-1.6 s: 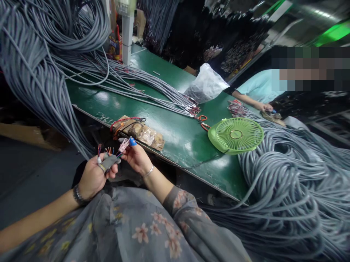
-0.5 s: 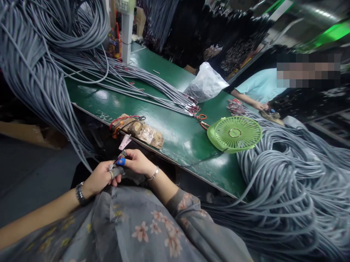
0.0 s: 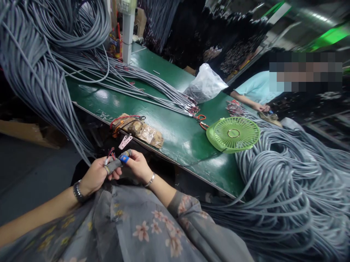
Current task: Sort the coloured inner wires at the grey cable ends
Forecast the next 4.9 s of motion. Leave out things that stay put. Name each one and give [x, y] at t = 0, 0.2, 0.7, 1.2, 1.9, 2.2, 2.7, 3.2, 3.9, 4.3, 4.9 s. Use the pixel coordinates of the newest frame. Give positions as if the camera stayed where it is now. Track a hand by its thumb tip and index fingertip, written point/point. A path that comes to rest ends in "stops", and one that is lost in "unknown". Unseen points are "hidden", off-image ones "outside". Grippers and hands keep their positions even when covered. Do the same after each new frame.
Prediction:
grey cable ends with coloured wires: [113, 166] [113, 167] [107, 161] [112, 159] [112, 163] [112, 159] [113, 159] [111, 163] [111, 164] [108, 160] [113, 159]
left hand: [125, 163]/[118, 169] [125, 167]/[117, 172] [117, 159]/[111, 164] [124, 156]/[119, 161] [123, 159]/[118, 164] [123, 155]/[118, 161] [123, 156]/[118, 161] [122, 159]/[116, 166] [120, 160]/[115, 166] [117, 158]/[113, 160] [122, 156]/[118, 159]
right hand: [116, 157]/[122, 160] [113, 157]/[120, 158] [114, 155]/[120, 158] [127, 131]/[121, 143] [128, 131]/[121, 143] [129, 133]/[124, 144] [129, 130]/[121, 140] [116, 156]/[121, 157] [114, 155]/[120, 157] [127, 138]/[123, 149] [130, 131]/[120, 142]

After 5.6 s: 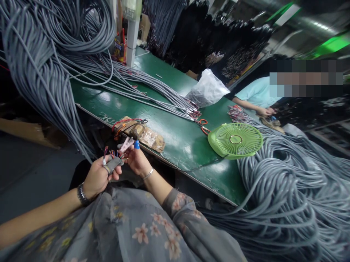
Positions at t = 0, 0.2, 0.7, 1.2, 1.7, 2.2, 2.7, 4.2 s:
grey cable ends with coloured wires: [113, 164] [114, 166] [113, 168] [113, 161] [114, 161] [112, 160] [114, 161] [109, 158]
left hand: [123, 161]/[117, 166] [123, 164]/[118, 169] [123, 165]/[117, 171] [124, 159]/[119, 163] [124, 158]/[119, 163] [121, 159]/[115, 162] [122, 160]/[118, 163] [117, 156]/[114, 156]
right hand: [131, 137]/[121, 150] [121, 158]/[122, 158] [118, 161]/[121, 162] [130, 132]/[121, 142] [131, 133]/[123, 143] [128, 136]/[124, 145] [128, 137]/[122, 142] [130, 135]/[124, 145]

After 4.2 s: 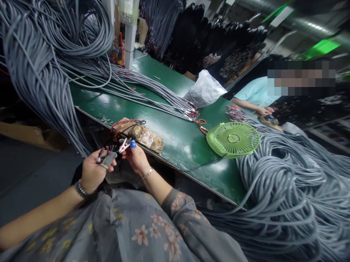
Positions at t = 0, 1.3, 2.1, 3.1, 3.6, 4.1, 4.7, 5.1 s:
grey cable ends with coloured wires: [108, 159] [116, 169] [119, 176] [113, 172] [114, 173] [113, 172] [117, 179] [116, 178]
left hand: [116, 158]/[113, 158] [124, 166]/[124, 167] [130, 177]/[125, 181] [124, 170]/[120, 174] [123, 172]/[121, 177] [123, 168]/[118, 176] [127, 180]/[119, 189] [124, 178]/[118, 186]
right hand: [129, 137]/[123, 147] [128, 163]/[127, 162] [117, 169]/[126, 166] [116, 164]/[119, 162] [115, 163]/[120, 165] [119, 163]/[125, 166] [124, 155]/[127, 155] [113, 167]/[122, 167]

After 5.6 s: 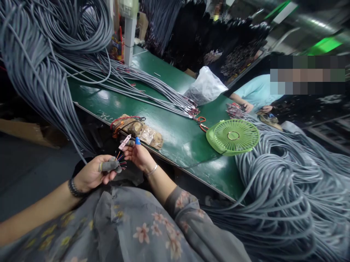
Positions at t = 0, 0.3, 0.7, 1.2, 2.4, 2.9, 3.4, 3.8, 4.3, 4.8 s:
grey cable ends with coloured wires: [110, 165] [109, 160] [108, 158] [112, 157] [108, 167] [112, 159] [110, 165] [112, 160] [112, 161] [112, 166]
left hand: [118, 164]/[115, 171] [115, 160]/[116, 167] [114, 160]/[113, 164] [117, 159]/[116, 162] [114, 165]/[113, 173] [122, 158]/[119, 164] [122, 163]/[115, 169] [124, 158]/[117, 164] [123, 159]/[116, 166] [121, 164]/[117, 170]
right hand: [129, 134]/[123, 146] [128, 136]/[126, 146] [130, 132]/[123, 147] [128, 130]/[120, 140] [125, 135]/[120, 144] [126, 132]/[119, 139] [124, 135]/[122, 144] [126, 133]/[122, 143] [127, 133]/[120, 143] [118, 157]/[119, 157]

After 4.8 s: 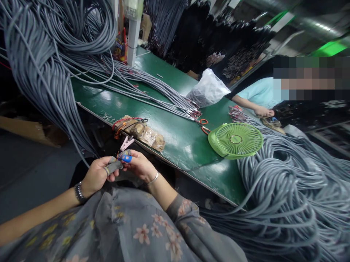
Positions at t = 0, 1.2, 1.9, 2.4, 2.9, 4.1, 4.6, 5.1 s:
grey cable ends with coloured wires: [114, 167] [111, 161] [115, 161] [114, 161] [111, 162] [119, 172] [118, 169] [116, 167]
left hand: [122, 165]/[118, 171] [122, 159]/[117, 165] [127, 157]/[120, 164] [125, 158]/[119, 164] [119, 161]/[115, 163] [127, 175]/[123, 178] [129, 169]/[124, 172] [125, 167]/[121, 170]
right hand: [120, 159]/[121, 158] [130, 133]/[123, 144] [127, 132]/[124, 144] [130, 133]/[123, 145] [129, 135]/[124, 143] [114, 165]/[119, 164] [120, 160]/[124, 162] [120, 156]/[126, 161]

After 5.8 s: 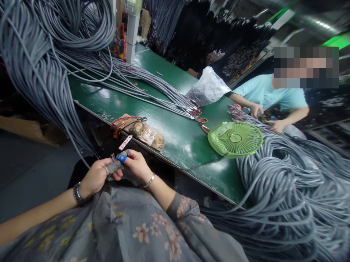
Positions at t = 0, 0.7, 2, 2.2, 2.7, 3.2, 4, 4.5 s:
grey cable ends with coloured wires: [113, 167] [111, 158] [113, 160] [112, 161] [111, 164] [111, 161] stops
left hand: [123, 166]/[120, 171] [122, 158]/[119, 163] [123, 158]/[119, 162] [122, 159]/[118, 165] [121, 163]/[116, 171] [120, 160]/[116, 168] stops
right hand: [115, 157]/[120, 159] [129, 134]/[124, 146] [129, 130]/[122, 140] [130, 130]/[121, 140] [129, 131]/[122, 142] [127, 130]/[119, 139] [126, 131]/[120, 138] [130, 131]/[121, 141]

